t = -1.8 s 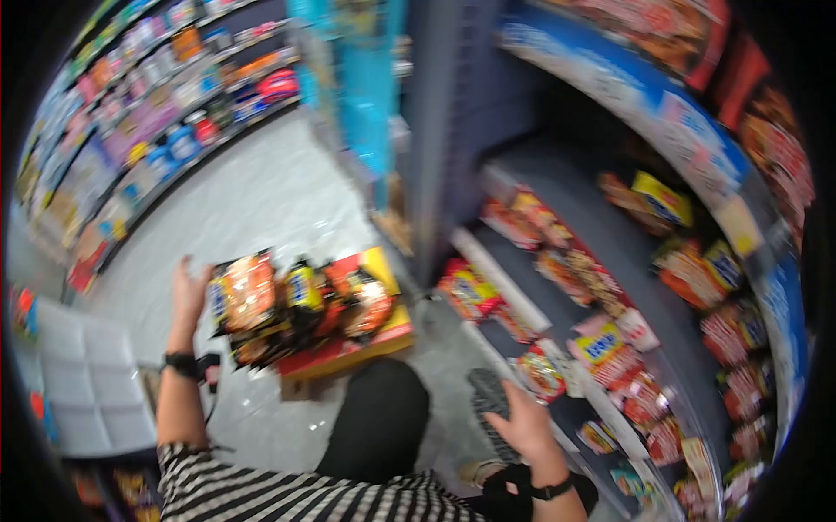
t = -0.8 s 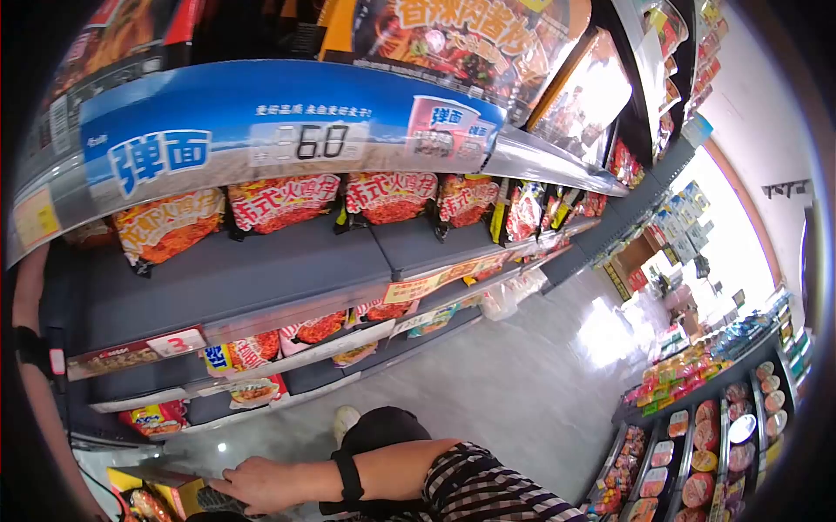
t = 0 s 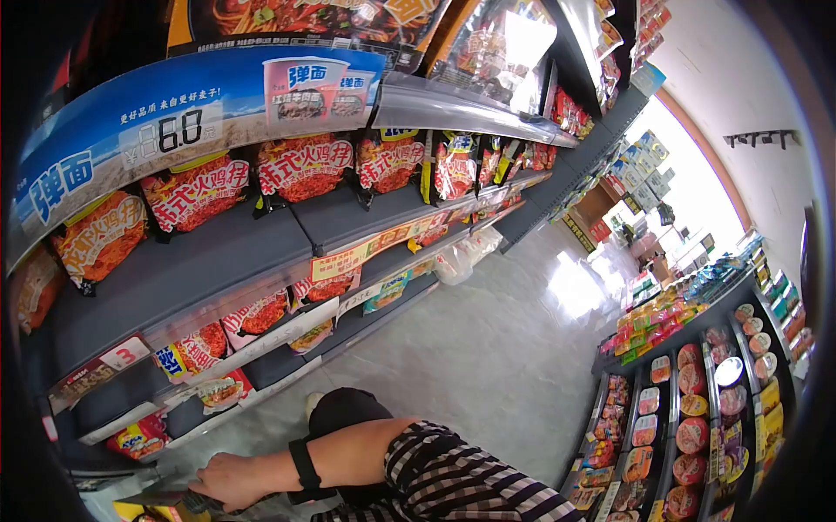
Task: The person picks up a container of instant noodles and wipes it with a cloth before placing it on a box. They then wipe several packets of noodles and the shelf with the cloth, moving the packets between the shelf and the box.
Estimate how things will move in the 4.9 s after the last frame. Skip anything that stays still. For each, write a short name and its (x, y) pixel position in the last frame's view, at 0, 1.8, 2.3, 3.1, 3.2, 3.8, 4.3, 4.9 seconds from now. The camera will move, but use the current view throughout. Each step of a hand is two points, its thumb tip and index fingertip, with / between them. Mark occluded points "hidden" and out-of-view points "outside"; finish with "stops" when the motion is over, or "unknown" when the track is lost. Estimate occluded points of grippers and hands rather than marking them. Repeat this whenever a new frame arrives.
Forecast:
gray checked cloth: (200, 500) outside (226, 515) (224, 517) (223, 518) (224, 520) (219, 517) (217, 516)
bunch of orange-and-black noodle packets: (37, 290) hidden hidden hidden outside outside (109, 512) (114, 510)
right hand: (238, 509)/(200, 483) outside/(201, 506) (236, 518)/(201, 497) stops

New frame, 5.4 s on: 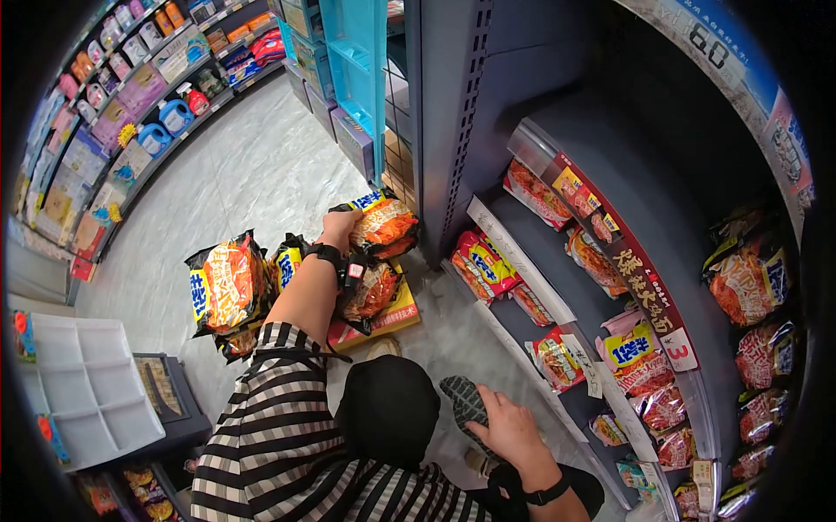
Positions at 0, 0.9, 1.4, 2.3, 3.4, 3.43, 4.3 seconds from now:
gray checked cloth: (465, 407) (461, 406) (474, 417) (473, 414) (479, 414) (479, 415) (491, 411)
bunch of orange-and-black noodle packets: (380, 226) (394, 236) stops
bunch of orange-and-black noodle packets: (747, 281) (747, 281) (745, 298) (746, 303) (717, 267) (713, 261) (732, 269)
left hand: (358, 209)/(357, 218) (714, 280)/(723, 210) (756, 293)/(756, 256) (765, 293)/(766, 261) (747, 257)/(741, 211) (744, 251)/(737, 201) (751, 262)/(744, 208)
right hand: (470, 427)/(483, 387) (470, 435)/(482, 394) (476, 447)/(491, 404) (475, 448)/(489, 406) (483, 446)/(498, 404) (483, 447)/(498, 405) (488, 432)/(506, 393)

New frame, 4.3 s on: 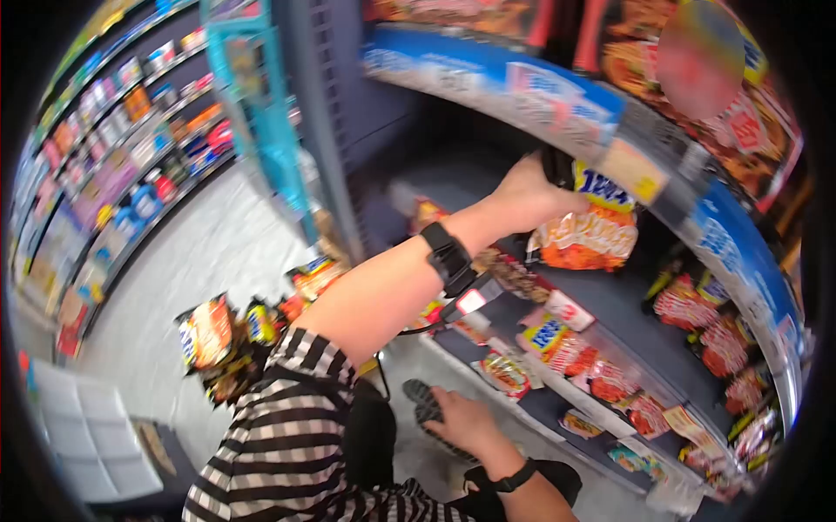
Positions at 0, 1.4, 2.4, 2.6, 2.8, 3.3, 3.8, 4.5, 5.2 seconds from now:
gray checked cloth: (426, 407) hidden (414, 419) (411, 412) (411, 409) (420, 414) (436, 418) (444, 415) (603, 421)
bunch of orange-and-black noodle packets: (588, 224) (298, 278) (289, 281) stops
red-and-black noodle packet: (687, 299) (687, 299) (687, 299) (687, 299) (687, 299) (690, 306) (691, 308) (617, 374) (467, 396)
left hand: (584, 207)/(574, 171) (273, 275)/(286, 276) (290, 304)/(270, 286) (384, 295)/(388, 271) (534, 285)/(544, 244) (681, 303)/(686, 259) (700, 297)/(695, 271) (610, 359)/(616, 322) (460, 395)/(473, 369)

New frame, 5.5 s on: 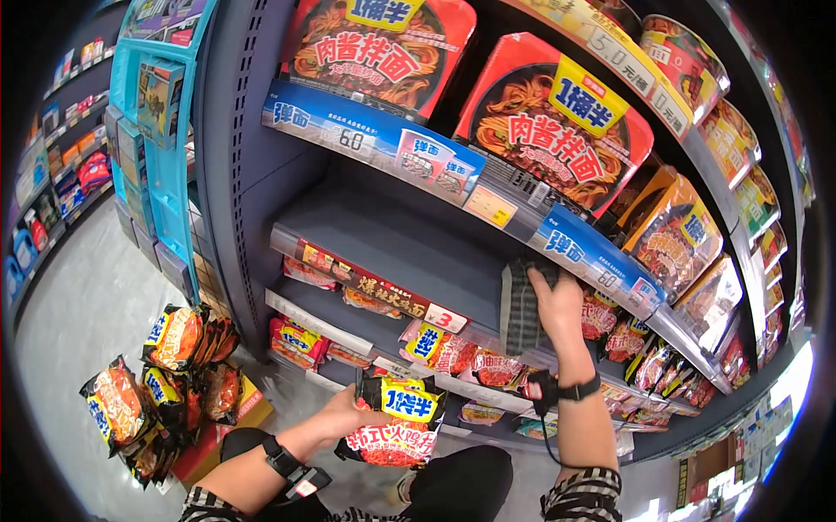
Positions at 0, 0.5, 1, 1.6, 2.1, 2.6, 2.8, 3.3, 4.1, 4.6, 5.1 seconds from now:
gray checked cloth: (524, 308) (502, 279) (380, 222) (319, 222) (454, 264) (430, 241) (355, 209) (317, 222) (498, 280) (319, 190) (473, 207)
red-and-black noodle packet: (395, 420) (388, 427) (382, 434) (381, 427) (378, 432) (382, 434) (377, 426) (375, 427) (378, 434) (378, 428) (372, 428)
left hand: (391, 420)/(384, 396) (384, 430)/(364, 396) (375, 439)/(364, 405) (374, 436)/(364, 400) (370, 438)/(358, 405) (367, 441)/(361, 412) (361, 435)/(356, 406) (366, 437)/(355, 403) (363, 440)/(357, 411) (365, 440)/(358, 409) (353, 430)/(354, 408)
right hand: (528, 276)/(553, 259) (481, 266)/(501, 244) (358, 209)/(369, 196) (308, 219)/(296, 204) (450, 266)/(457, 245) (412, 229)/(425, 240) (337, 198)/(351, 192) (338, 246)/(318, 229) (484, 266)/(495, 273) (358, 194)/(347, 181) (468, 186)/(478, 161)

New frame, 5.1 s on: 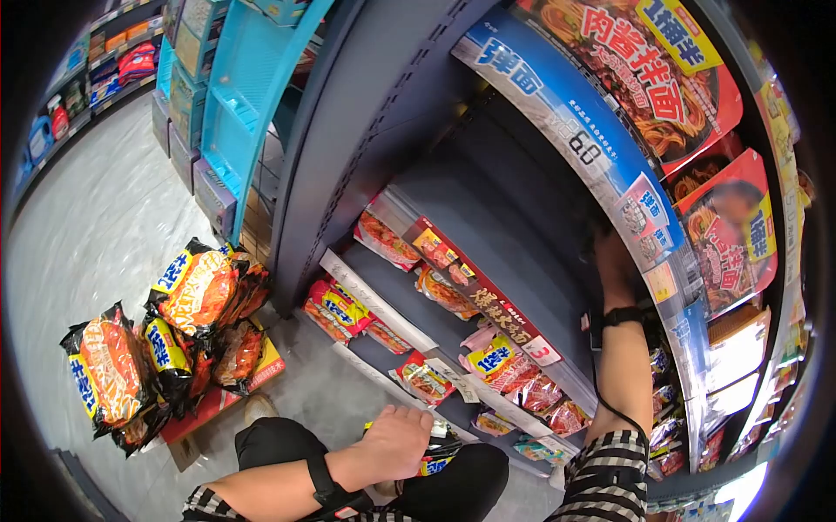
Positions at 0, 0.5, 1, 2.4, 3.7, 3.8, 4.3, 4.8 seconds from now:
gray checked cloth: (594, 241) (475, 143) (528, 280) (376, 427) (365, 426) stops
red-and-black noodle packet: (435, 449) (431, 444) (435, 416) (499, 221) (484, 156) (477, 152) (471, 137) (477, 150)
left hand: (414, 449)/(419, 425) (414, 452)/(415, 419) (420, 430)/(401, 391) (512, 225)/(505, 184) (530, 218)/(549, 208) (532, 210)/(545, 199) (518, 194)/(522, 180) (465, 186)/(466, 171)
right hand: (598, 218)/(616, 199) (493, 126)/(504, 110) (502, 327)/(518, 254) (416, 457)/(402, 442) (412, 462)/(397, 445) (412, 463)/(398, 445) (415, 460)/(404, 443) (409, 458)/(397, 441)

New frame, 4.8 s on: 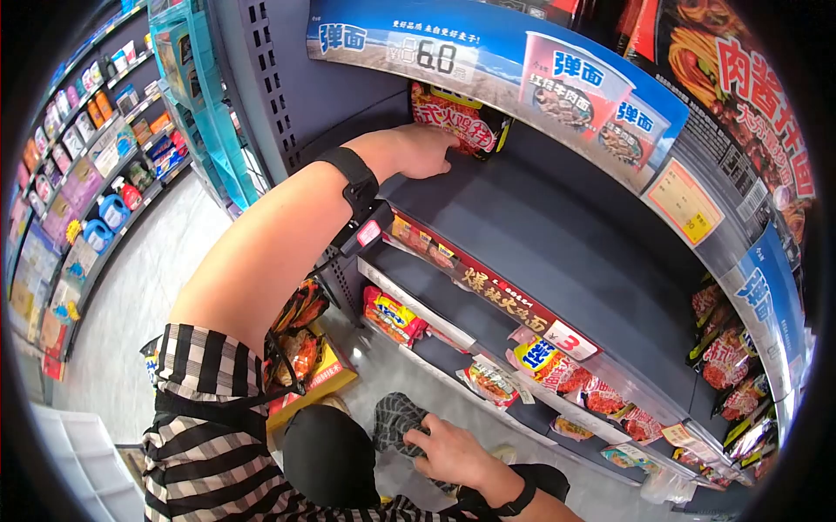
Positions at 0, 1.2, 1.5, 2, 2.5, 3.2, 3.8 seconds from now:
gray checked cloth: (400, 424) (401, 427) (401, 425) (398, 424) (398, 433) (406, 441) (413, 448)
bunch of orange-and-black noodle packets: (252, 301) (252, 301) (255, 301) (263, 313) (259, 312) (263, 309) (302, 350)
left hand: (446, 163)/(451, 147) (239, 270)/(227, 264) (249, 291)/(234, 290) (255, 307)/(247, 305) (252, 310)/(247, 308) (252, 307)/(241, 312) (287, 374)/(284, 300)
right hand: (421, 459)/(410, 440) (419, 458)/(409, 442) (419, 454)/(408, 438) (416, 456)/(407, 439) (398, 446)/(390, 423) (275, 321)/(287, 308) (371, 385)/(406, 306)

